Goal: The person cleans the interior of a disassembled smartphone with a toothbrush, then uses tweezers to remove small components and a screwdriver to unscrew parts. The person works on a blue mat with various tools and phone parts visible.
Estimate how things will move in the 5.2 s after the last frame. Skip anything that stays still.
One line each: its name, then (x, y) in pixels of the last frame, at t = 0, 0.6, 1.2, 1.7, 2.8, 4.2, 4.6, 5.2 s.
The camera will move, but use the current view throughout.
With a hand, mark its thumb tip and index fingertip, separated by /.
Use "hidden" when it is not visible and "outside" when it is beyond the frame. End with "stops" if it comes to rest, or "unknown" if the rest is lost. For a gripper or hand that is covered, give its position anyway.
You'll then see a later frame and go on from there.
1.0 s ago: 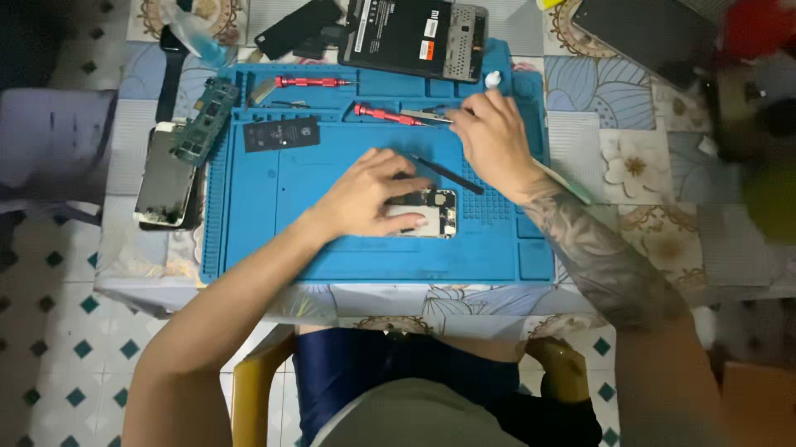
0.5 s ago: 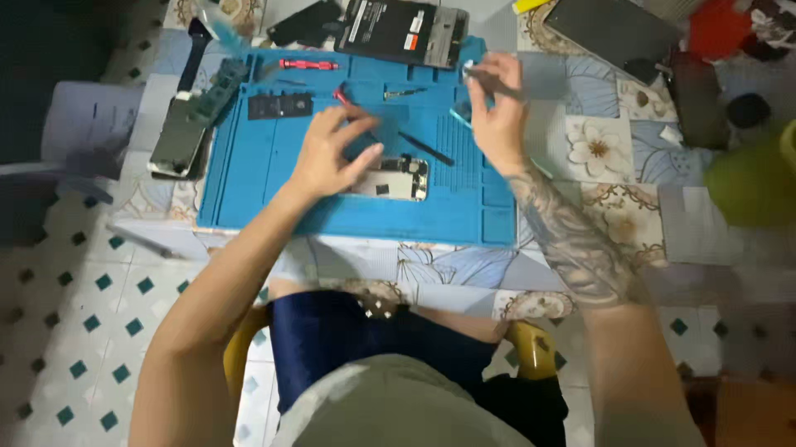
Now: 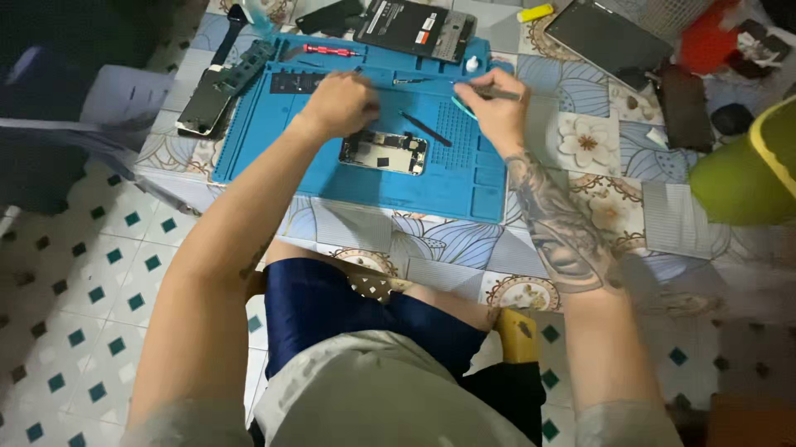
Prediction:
silver metal tweezers: (493, 92) (487, 109) (446, 125) (439, 126) (439, 123) (431, 124) (438, 140) (439, 142)
left hand: (378, 112)/(371, 111) (412, 136)/(417, 120) (396, 163)/(420, 119) (386, 170)/(415, 117) (387, 173)/(416, 121) (398, 185)/(412, 138) stops
right hand: (457, 82)/(470, 87) (453, 90)/(458, 91) (433, 143)/(446, 131) (424, 138)/(438, 133) (425, 137)/(438, 132) (431, 133)/(427, 140) (430, 159)/(427, 148) (427, 160)/(429, 151)

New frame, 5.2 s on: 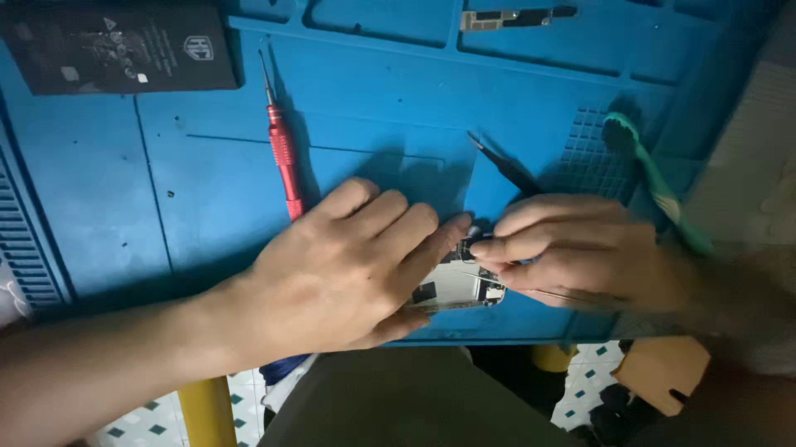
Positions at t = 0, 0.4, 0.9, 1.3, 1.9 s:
right hand: (494, 288)/(503, 277) (496, 293)/(503, 278) (528, 297)/(506, 281) (505, 294)/(503, 279) (500, 296)/(503, 278)

